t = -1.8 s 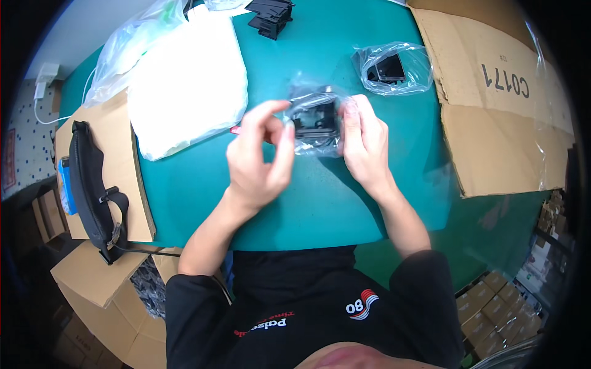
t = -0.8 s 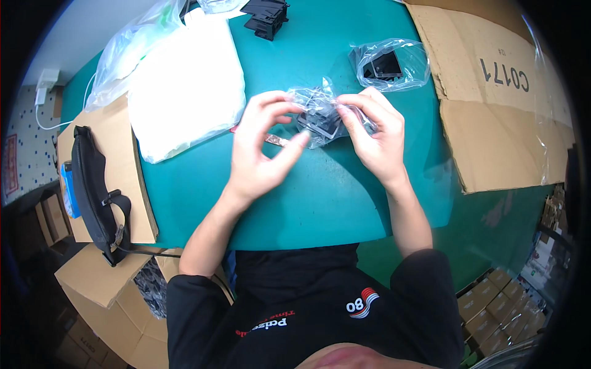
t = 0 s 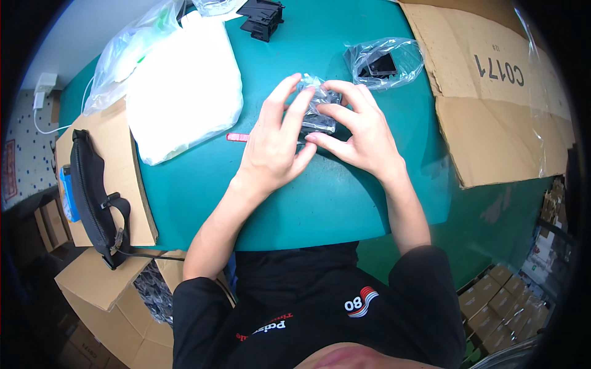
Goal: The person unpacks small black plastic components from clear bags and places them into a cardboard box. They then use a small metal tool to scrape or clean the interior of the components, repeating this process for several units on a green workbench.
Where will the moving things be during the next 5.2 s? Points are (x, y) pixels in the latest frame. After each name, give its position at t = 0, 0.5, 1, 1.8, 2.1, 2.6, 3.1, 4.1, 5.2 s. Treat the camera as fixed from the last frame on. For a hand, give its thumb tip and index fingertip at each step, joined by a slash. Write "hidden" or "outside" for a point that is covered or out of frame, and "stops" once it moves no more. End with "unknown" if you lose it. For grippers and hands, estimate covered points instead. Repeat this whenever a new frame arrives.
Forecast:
black plastic component in clear bag: (318, 109) (293, 104) (294, 101) (296, 101) (296, 101) (302, 103) (300, 102) (292, 99) (302, 105)
black plastic component in clear bag: (377, 64) (377, 64) (330, 98) (341, 117) (343, 118) (337, 115) (337, 117) (332, 109) (349, 107)
left hand: (310, 138)/(312, 91) (303, 125)/(290, 109) (307, 129)/(305, 92) (314, 134)/(325, 111) (315, 133)/(324, 116) (323, 144)/(339, 116) (320, 138)/(328, 103) (294, 126)/(311, 94) (331, 128)/(320, 119)
right hand: (316, 133)/(322, 110) (348, 93)/(373, 77) (329, 113)/(337, 103) (344, 158)/(382, 66) (334, 138)/(335, 105) (329, 120)/(333, 105) (334, 135)/(334, 105) (324, 130)/(330, 109) (368, 89)/(359, 56)

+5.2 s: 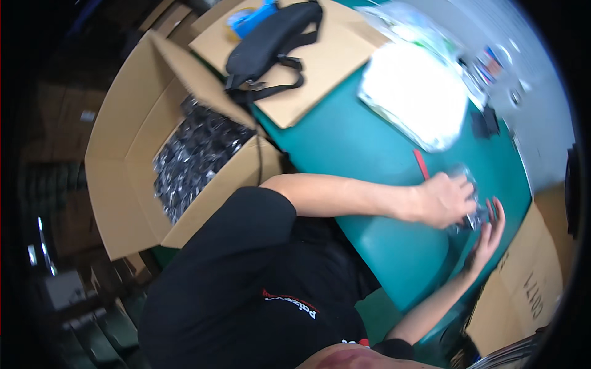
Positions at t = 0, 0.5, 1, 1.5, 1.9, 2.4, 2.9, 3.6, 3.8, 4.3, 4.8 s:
black plastic component in clear bag: (461, 189) (177, 156) (164, 128) hidden hidden hidden hidden hidden hidden hidden hidden
black plastic component in clear bag: (475, 218) (200, 143) (175, 118) hidden hidden hidden hidden hidden hidden hidden hidden
black plastic housing: (485, 123) (485, 123) (485, 123) (485, 123) (485, 123) (485, 123) (482, 127) (474, 214) (475, 220) (466, 219) (466, 218)
red-handled metal craft knife: (422, 166) (422, 166) (422, 166) (422, 166) (422, 166) (422, 166) (422, 166) (425, 192) (451, 183) (454, 196) (450, 204)
left hand: (457, 216)/(460, 206) (163, 162)/(183, 134) (171, 118)/(169, 119) (187, 115)/(177, 114) (168, 131)/(161, 140) (152, 126)/(150, 127) (333, 225)/(345, 197) (422, 191)/(424, 182) (451, 183)/(445, 178) (447, 191)/(460, 189) (442, 200)/(458, 197)
right hand: (488, 221)/(498, 201) (486, 215)/(489, 205) (486, 210)/(487, 203) (486, 215)/(488, 208) (490, 213)/(491, 207) (501, 171)/(505, 168) (485, 126)/(492, 121) (487, 218)/(487, 206) (486, 224)/(486, 211) (448, 220)/(474, 205) (445, 219)/(475, 203)

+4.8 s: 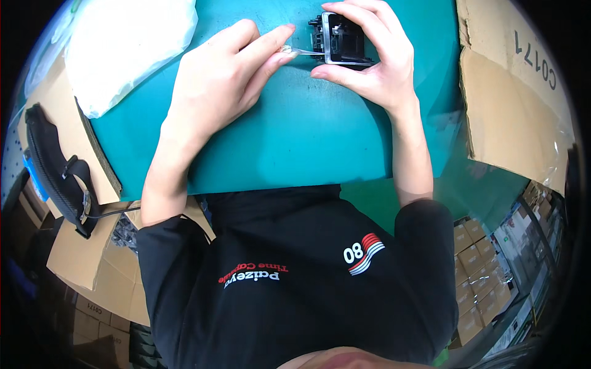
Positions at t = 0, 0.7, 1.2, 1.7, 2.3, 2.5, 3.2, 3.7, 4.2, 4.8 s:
black plastic housing: (342, 40) (339, 38) (338, 40) (346, 35) (346, 34) (345, 33) (343, 32) (340, 33) (332, 31) (329, 28)
red-handled metal craft knife: (292, 51) (298, 56) (302, 47) (225, 69) (233, 73) (235, 73) (235, 75) (229, 78) (226, 78) (222, 76)
left hand: (278, 56)/(295, 28) (289, 63)/(308, 37) (296, 56)/(302, 33) (220, 74)/(216, 61) (231, 77)/(225, 69) (233, 76)/(226, 69) (231, 78)/(225, 71) (227, 79)/(222, 70) (222, 81)/(219, 70) (217, 82)/(214, 70)
right hand: (312, 70)/(331, 9) (305, 64)/(324, 10) (299, 64)/(318, 13) (340, 48)/outside (342, 31)/outside (340, 30)/outside (333, 31)/outside (326, 30)/outside (314, 33)/(333, 0) (312, 32)/(331, 4)

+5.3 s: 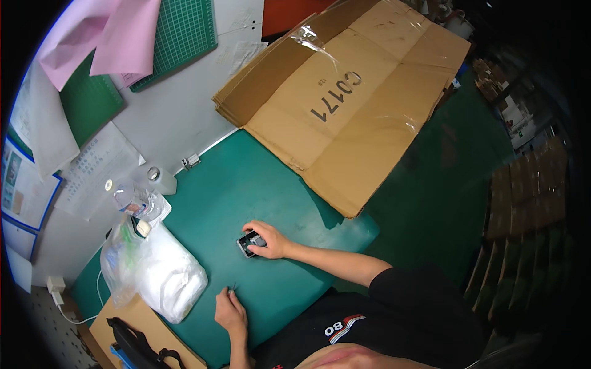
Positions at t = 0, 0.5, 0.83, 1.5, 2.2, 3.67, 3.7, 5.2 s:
black plastic housing: (251, 244) (255, 246) (255, 247) (257, 248) (249, 243) (262, 228) (261, 227) (249, 244)
red-handled metal craft knife: (231, 290) (233, 293) (234, 295) (237, 298) (227, 288) (238, 275) (238, 274) (243, 263)
left hand: (231, 293)/(226, 288) (233, 296)/(228, 291) (233, 298)/(229, 293) (234, 301)/(230, 295) (228, 292)/(223, 288) (238, 282)/(231, 281) (238, 281)/(231, 279) (241, 267)/(236, 260)
right hand: (250, 248)/(245, 230) (254, 251)/(247, 232) (254, 252)/(248, 233) (257, 254)/(251, 236) (247, 248)/(244, 230) (259, 226)/(252, 213) (260, 225)/(252, 213) (251, 262)/(236, 238)

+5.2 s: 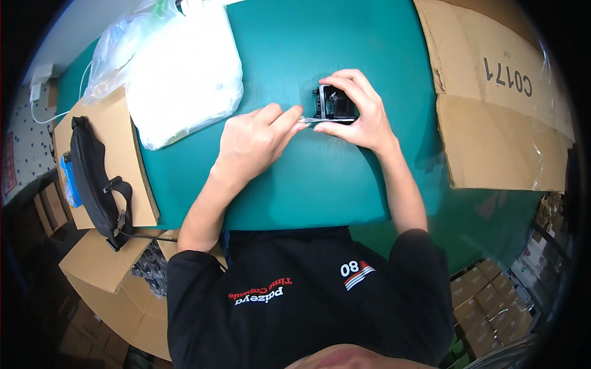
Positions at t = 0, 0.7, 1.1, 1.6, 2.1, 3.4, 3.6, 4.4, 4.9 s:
black plastic housing: (334, 103) (335, 104) (335, 103) (335, 102) (335, 103) (335, 104) (336, 103) (336, 104) (326, 129)
red-handled metal craft knife: (307, 120) (305, 121) (307, 114) (307, 112) (308, 121) (304, 92) (306, 95) (288, 93) (309, 107)
left hand: (299, 124)/(301, 110) (298, 126)/(297, 115) (304, 120)/(294, 115) (305, 119)/(292, 116) (305, 124)/(294, 119) (301, 95)/(290, 95) (301, 96)/(290, 97) (283, 94)/(285, 93) (302, 114)/(306, 103)
right hand: (316, 127)/(325, 83) (315, 126)/(323, 85) (315, 125)/(322, 85) (314, 125)/(322, 85) (314, 125)/(322, 85) (313, 126)/(332, 87) (313, 124)/(332, 86) (325, 125)/(344, 74) (350, 144)/(324, 91)

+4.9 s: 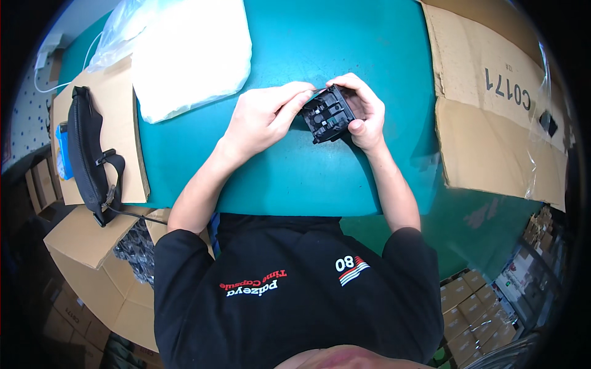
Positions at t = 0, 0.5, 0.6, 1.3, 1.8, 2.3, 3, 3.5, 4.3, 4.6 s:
black plastic housing: (328, 114) (330, 118) (331, 118) (336, 111) (328, 115) (326, 117) (366, 94) (348, 98) (345, 99) (342, 103)
red-handled metal craft knife: (313, 92) (315, 95) (315, 96) (308, 100) (312, 112) (310, 116) (312, 96) (326, 112) stops
left hand: (306, 98)/(310, 89) (306, 100)/(312, 91) (305, 99)/(313, 90) (298, 106)/(302, 96) (297, 121)/(294, 115) (302, 123)/(296, 120) (300, 102)/(305, 84) (314, 116)/(317, 99) (315, 116)/(314, 100) (316, 119)/(314, 103)
right hand: (352, 129)/(329, 79) (358, 134)/(329, 82) (358, 134)/(329, 82) (350, 154)/(347, 79) (322, 162)/(335, 94) (319, 157)/(328, 95) (409, 96)/(372, 61) (382, 69)/(336, 70) (377, 70)/(330, 74) (375, 73)/(331, 75)

